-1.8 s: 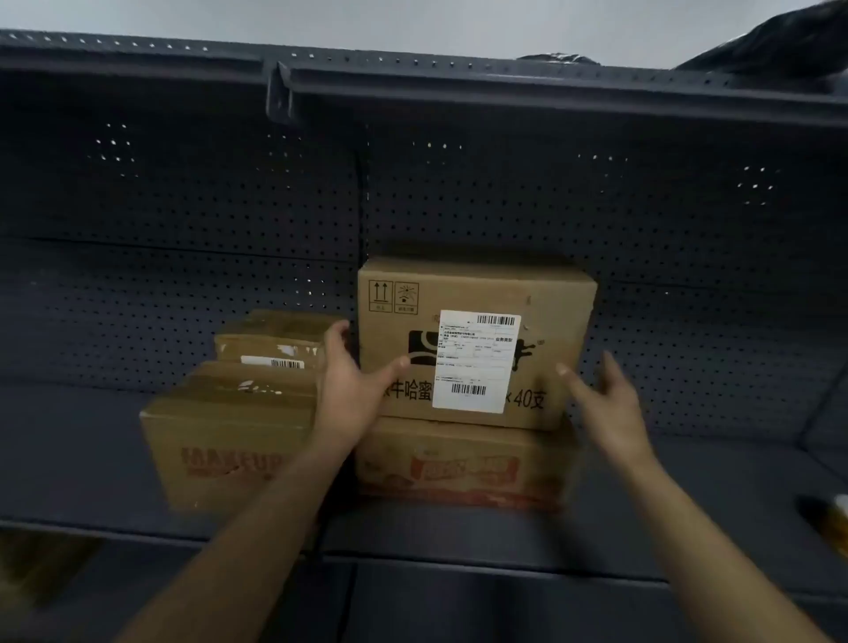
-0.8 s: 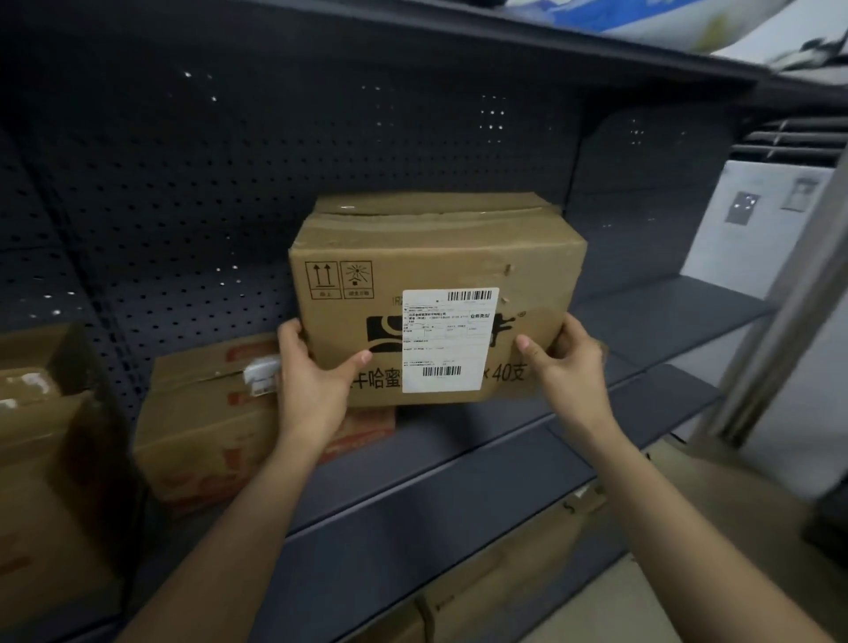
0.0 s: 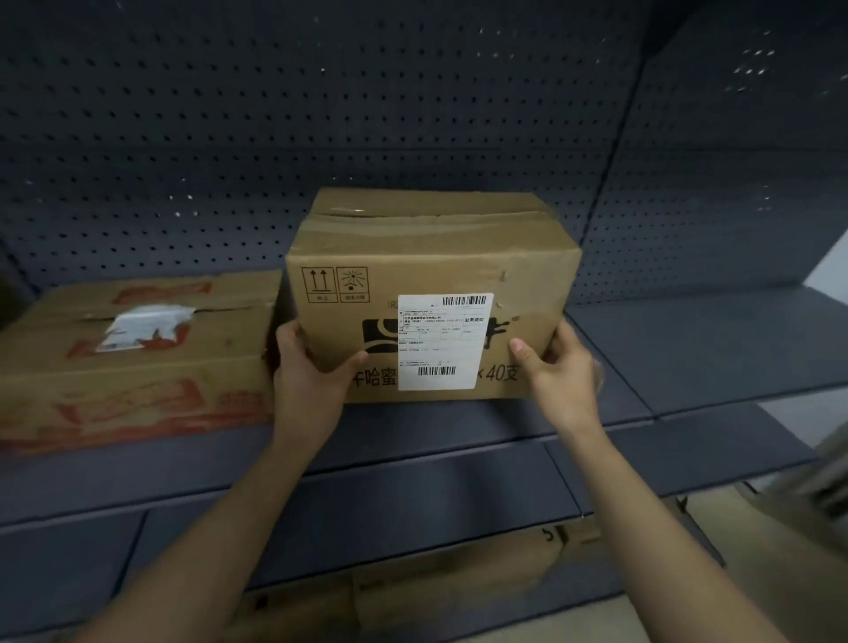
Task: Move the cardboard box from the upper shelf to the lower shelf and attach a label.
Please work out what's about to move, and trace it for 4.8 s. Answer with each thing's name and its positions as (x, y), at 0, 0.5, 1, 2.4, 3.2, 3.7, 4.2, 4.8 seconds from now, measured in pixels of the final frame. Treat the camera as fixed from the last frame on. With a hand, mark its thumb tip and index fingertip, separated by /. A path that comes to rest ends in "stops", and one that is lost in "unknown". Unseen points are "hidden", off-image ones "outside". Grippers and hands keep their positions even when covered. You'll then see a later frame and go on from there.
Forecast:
roll of yellow fragile stickers: (582, 378) (582, 378) (582, 378) (560, 376) (568, 383) (570, 382) (565, 382) (562, 387)
yellow and red fragile sticker: hidden hidden hidden hidden (578, 400) (570, 372) (608, 360) (543, 345)
left hand: (365, 353)/(317, 319) (372, 351)/(326, 320) (377, 347)/(314, 316) (564, 357)/(568, 372) (571, 377)/(582, 384) (562, 384)/(562, 401) (528, 383)/(521, 400) (524, 346)/(534, 346)
right hand: (515, 344)/(528, 316) (496, 334)/(509, 311) (515, 325)/(522, 299) (586, 381)/(586, 371) (577, 394)/(572, 376) (593, 390)/(590, 385) (626, 353)/(622, 357) (548, 332)/(548, 312)

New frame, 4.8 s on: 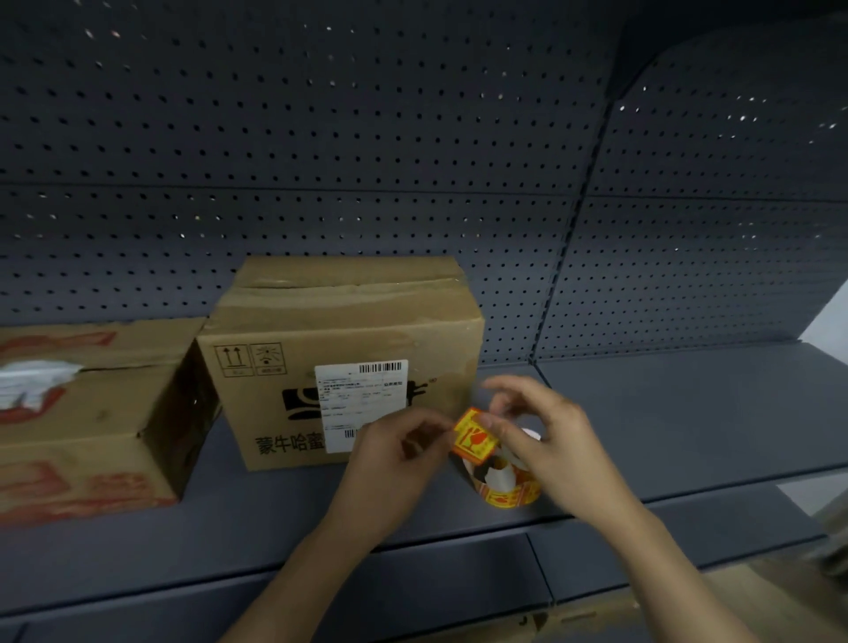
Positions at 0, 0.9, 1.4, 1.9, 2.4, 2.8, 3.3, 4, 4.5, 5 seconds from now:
brown cardboard box with black print: (344, 363) (344, 363) (344, 363) (344, 363) (344, 363) (344, 363) (353, 357) (338, 389) (328, 402) (357, 412)
yellow and red fragile sticker: (474, 436) (466, 357) (455, 351) (454, 349) (451, 351) (452, 350) (450, 346) (450, 346) (450, 346) hidden
left hand: (453, 435)/(463, 438) (424, 363)/(427, 356) (448, 344)/(418, 319) (444, 334)/(420, 321) (448, 352)/(418, 325) (445, 364)/(416, 324) (386, 334)/(364, 302) (303, 353)/(286, 355) (265, 348)/(210, 305) (303, 355)/(284, 336)
right hand: (482, 419)/(479, 397) (484, 354)/(486, 356) (472, 348)/(472, 349) (473, 345)/(487, 338) (468, 341)/(470, 323) (460, 366)/(469, 322) (483, 305)/(483, 279) (440, 331)/(458, 297) (428, 286)/(438, 274) (414, 347)/(421, 379)

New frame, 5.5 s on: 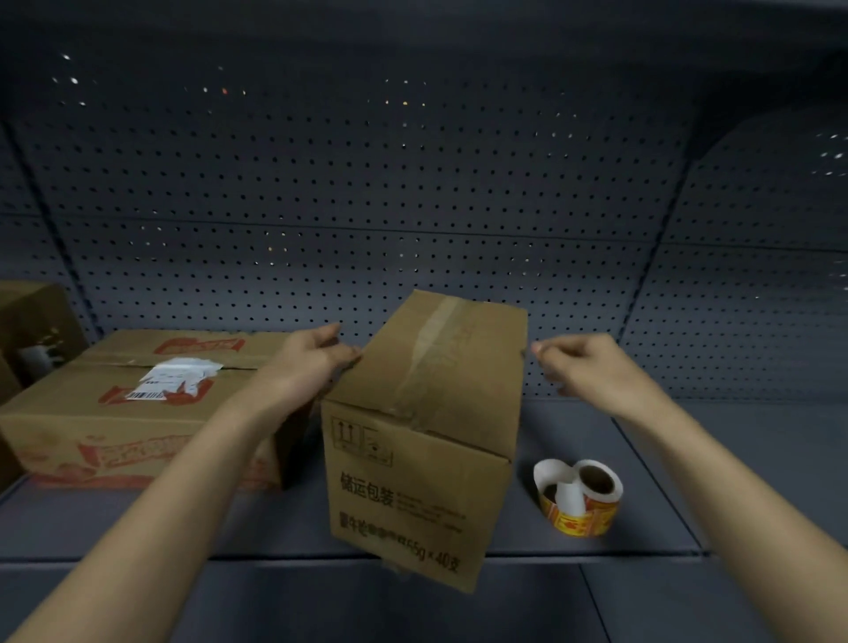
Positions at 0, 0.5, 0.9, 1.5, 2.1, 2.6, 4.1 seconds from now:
brown cardboard box with black print: (431, 424) (427, 421) (439, 410) (441, 389) (436, 385) stops
left hand: (361, 349)/(341, 319) (488, 445)/(449, 377) (460, 413)/(402, 351) (404, 357)/(373, 306) (397, 350)/(369, 313) (480, 388)/(481, 383) (572, 483)/(580, 489)
right hand: (528, 345)/(522, 359) (487, 310)/(488, 309) (522, 322)/(533, 344) (534, 334)/(568, 371) (530, 324)/(558, 367) (601, 391)/(589, 412) (626, 496)/(628, 475)

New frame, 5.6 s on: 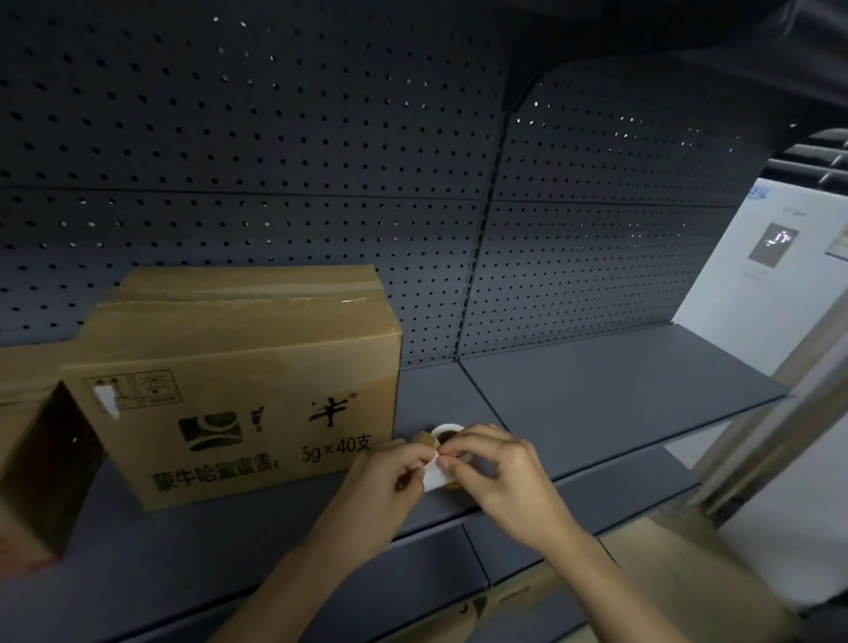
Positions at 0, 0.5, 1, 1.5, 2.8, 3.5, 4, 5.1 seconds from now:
roll of yellow fragile stickers: (447, 451) (454, 459) (445, 472) stops
yellow and red fragile sticker: (435, 464) (456, 440) (454, 409) (387, 413) (374, 369) (375, 359) stops
left hand: (425, 470)/(441, 470) (409, 494)/(429, 490) (399, 488)/(377, 529) (382, 428)/(395, 437) (361, 364)/(321, 330) (355, 352)/(326, 335) (358, 348)/(324, 338) (344, 366)/(310, 322)
right hand: (442, 456)/(435, 453) (477, 429)/(471, 437) (481, 405)/(477, 411) (398, 448)/(397, 437) (392, 364)/(389, 362) (393, 357)/(393, 353) (386, 345)/(389, 323) (379, 367)/(387, 316)

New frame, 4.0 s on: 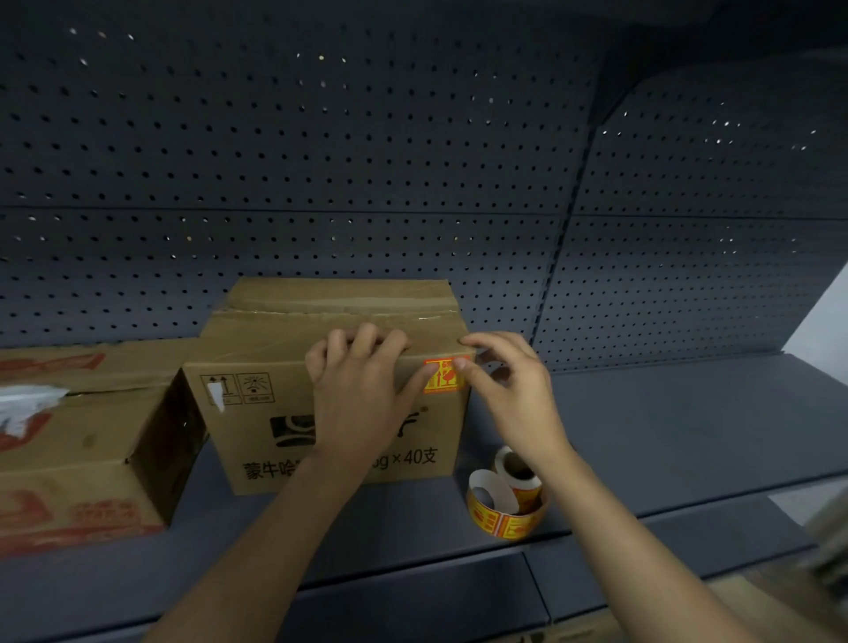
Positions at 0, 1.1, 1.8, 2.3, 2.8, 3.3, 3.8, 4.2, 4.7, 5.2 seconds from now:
brown cardboard box with black print: (331, 384) (331, 384) (343, 385) (357, 342) (722, 421) outside outside (743, 359) (690, 342) (688, 341)
yellow and red fragile sticker: (445, 375) (442, 371) (742, 335) stops
left hand: (432, 362)/(399, 350) (418, 378)/(387, 334) (257, 409)/(228, 381) (281, 395)/(233, 355) (587, 433)/(567, 387) outside (776, 437)/(737, 396) (673, 385)/(641, 359) (642, 372)/(606, 353) (630, 376)/(599, 359)
right hand: (459, 360)/(462, 339) (451, 382)/(461, 332) (421, 418)/(432, 386) (473, 394)/(487, 358) outside outside outside (811, 401)/(811, 376) (724, 369)/(722, 348) (727, 368)/(724, 345)

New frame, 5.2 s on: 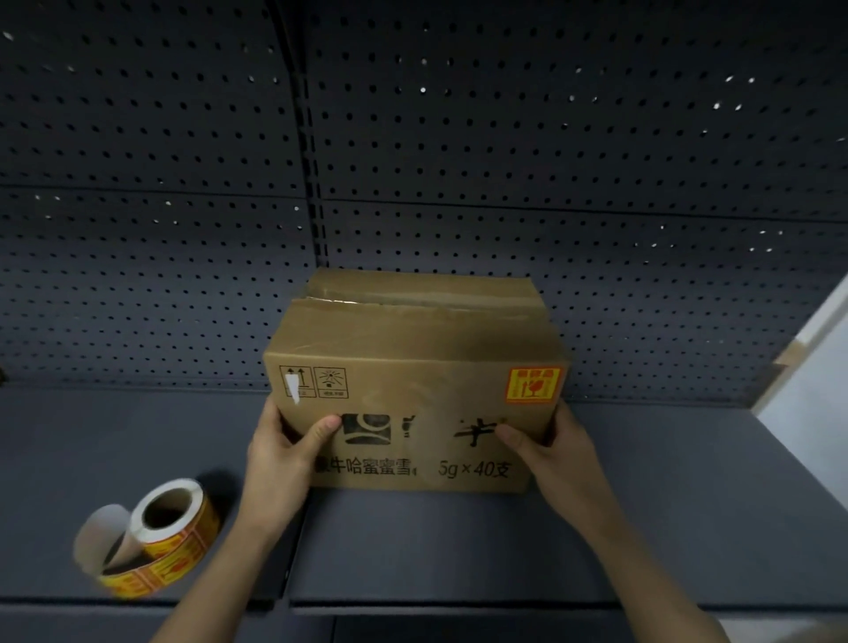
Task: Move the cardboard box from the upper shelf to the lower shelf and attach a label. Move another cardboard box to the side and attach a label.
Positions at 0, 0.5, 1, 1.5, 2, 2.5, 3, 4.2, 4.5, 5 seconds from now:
brown cardboard box with black print: (416, 384) (421, 386) (345, 415) stops
left hand: (335, 420)/(316, 391) (314, 409)/(293, 397) (162, 513)/(135, 477) outside unknown
right hand: (500, 427)/(515, 393) (522, 433)/(542, 464) (277, 485)/(291, 455) outside outside outside outside outside outside outside

